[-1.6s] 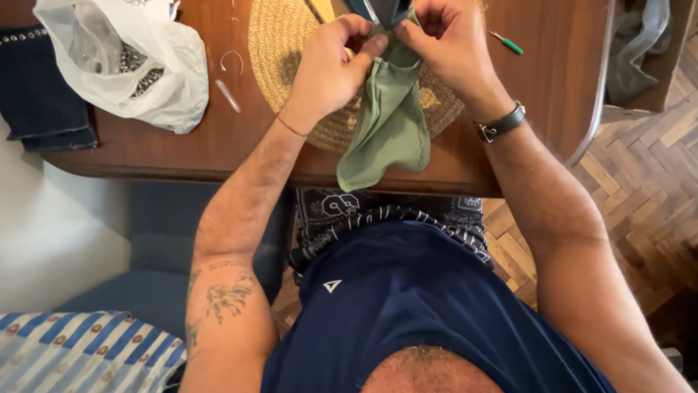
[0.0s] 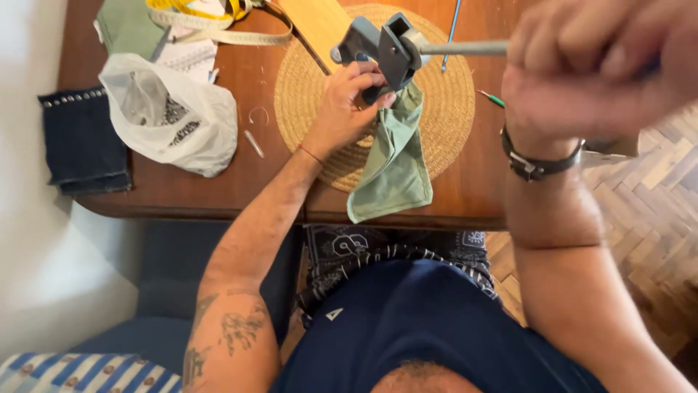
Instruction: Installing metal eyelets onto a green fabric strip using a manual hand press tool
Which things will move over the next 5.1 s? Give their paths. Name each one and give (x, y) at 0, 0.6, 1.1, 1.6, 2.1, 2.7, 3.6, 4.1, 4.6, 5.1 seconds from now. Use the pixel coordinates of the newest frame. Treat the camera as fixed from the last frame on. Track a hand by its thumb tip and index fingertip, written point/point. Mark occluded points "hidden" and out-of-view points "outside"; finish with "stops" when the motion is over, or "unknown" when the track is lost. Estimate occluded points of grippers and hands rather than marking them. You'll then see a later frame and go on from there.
green fabric pouch: (393, 158) (397, 151) (397, 151) (397, 151) (409, 149) (435, 186) (462, 183) (464, 186) (459, 190) (448, 195)
left hand: (392, 102)/(386, 89) outside/(355, 40) (346, 4)/(354, 34) (336, 96)/(331, 110) (317, 147)/(315, 144) (175, 94)/(185, 107) (180, 102)/(178, 101) (165, 102)/(165, 92) (435, 169)/(439, 141) (440, 158)/(445, 146)
right hand: (687, 32)/(615, 60) (635, 121)/(588, 133) outside/(566, 38) unknown

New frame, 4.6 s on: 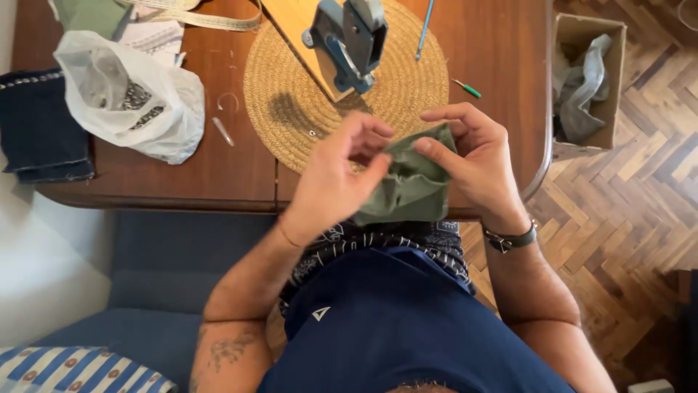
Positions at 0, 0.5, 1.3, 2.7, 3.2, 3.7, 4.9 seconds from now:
green fabric pouch: (409, 180) (396, 185) (401, 181) (395, 179) (333, 188) (328, 192) (379, 177)
left hand: (392, 158)/(394, 129) (394, 147)/(399, 135) (398, 156)/(402, 155) (374, 153)/(378, 149) (321, 162)/(321, 154) (310, 164)/(310, 156) (120, 81)/(120, 82)
right hand: (414, 145)/(422, 117) (416, 158)/(411, 152) (422, 159)/(417, 147) (388, 173)/(391, 164) (351, 179)/(346, 165) (348, 179)/(342, 168) (401, 154)/(391, 152)

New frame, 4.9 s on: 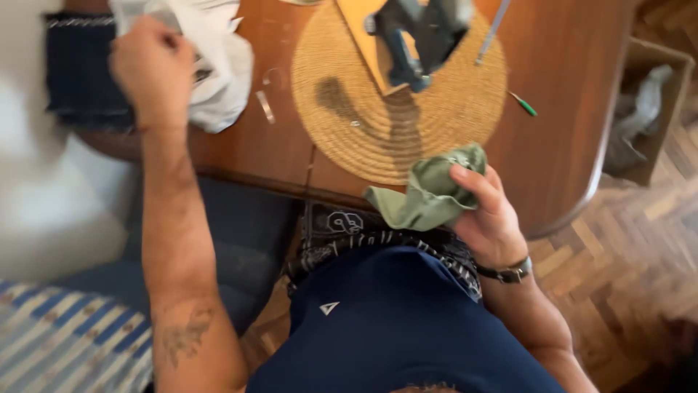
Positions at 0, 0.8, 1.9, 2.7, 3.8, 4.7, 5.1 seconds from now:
green fabric pouch: (431, 191) (447, 213) (448, 214) (447, 209) (437, 215) (438, 217) (451, 186)
left hand: (173, 40)/(173, 42) (441, 192)/(439, 177) (427, 191)/(424, 177) (427, 185)/(404, 171) (429, 206)/(428, 176) (436, 200)/(437, 188) (433, 163)/(440, 153)
right hand: (453, 168)/(441, 164) (451, 218)/(452, 199) (434, 194)/(438, 183) (421, 190)/(436, 187) (429, 197)/(432, 192) (441, 193)/(440, 191) (440, 149)/(438, 156)

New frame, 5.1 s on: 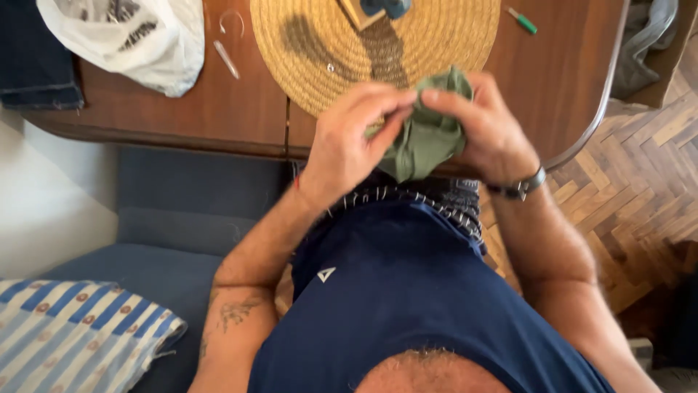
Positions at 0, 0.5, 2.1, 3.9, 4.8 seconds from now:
green fabric pouch: (428, 129) (420, 48) (425, 50) (420, 57) (474, 89)
metal hand press with lever: (386, 8) (386, 8) hidden outside outside
left hand: (410, 106)/(415, 93) (393, 10)/outside (404, 4)/outside (250, 24)/(253, 23) outside
right hand: (416, 89)/(415, 98) outside unknown

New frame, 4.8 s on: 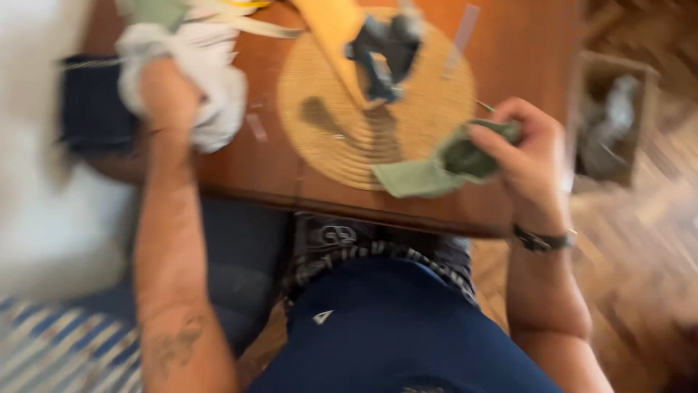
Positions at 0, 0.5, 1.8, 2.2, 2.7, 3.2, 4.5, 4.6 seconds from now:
green fabric pouch: (453, 160) (458, 168) (419, 195) (421, 199) (420, 203) (421, 208) (419, 199) (422, 201)
left hand: (188, 84)/(183, 83) (167, 81)/(172, 74) (416, 168)/(407, 156) (399, 153)/(401, 143) (419, 181)/(418, 165) (418, 190)/(413, 176) (407, 181)/(393, 160) (408, 181)/(394, 161)
right hand: (470, 130)/(490, 130) (466, 137)/(474, 108) (420, 176)/(423, 167) (427, 181)/(427, 178) (422, 180)/(426, 171) (409, 185)/(416, 176) (408, 180)/(411, 176) (408, 176)/(408, 174)

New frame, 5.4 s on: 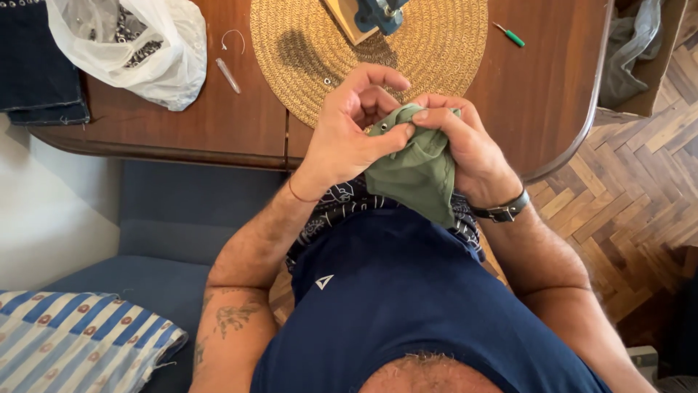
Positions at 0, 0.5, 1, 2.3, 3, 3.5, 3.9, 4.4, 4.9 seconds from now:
green fabric pouch: (414, 166) (419, 119) (418, 75) (423, 82) (417, 82) (417, 82) (417, 82) (414, 79) (414, 100)
metal hand press with lever: (380, 14) (380, 14) (380, 14) hidden outside outside outside outside outside
left hand: (413, 129)/(404, 89) (392, 57)/(393, 47) (377, 9)/(370, 1) (398, 20)/(383, 11) outside outside outside (215, 45)/(227, 55) (120, 7)/(126, 18)
right hand: (416, 116)/(413, 126) (409, 52)/(415, 59) outside/(391, 1) unknown

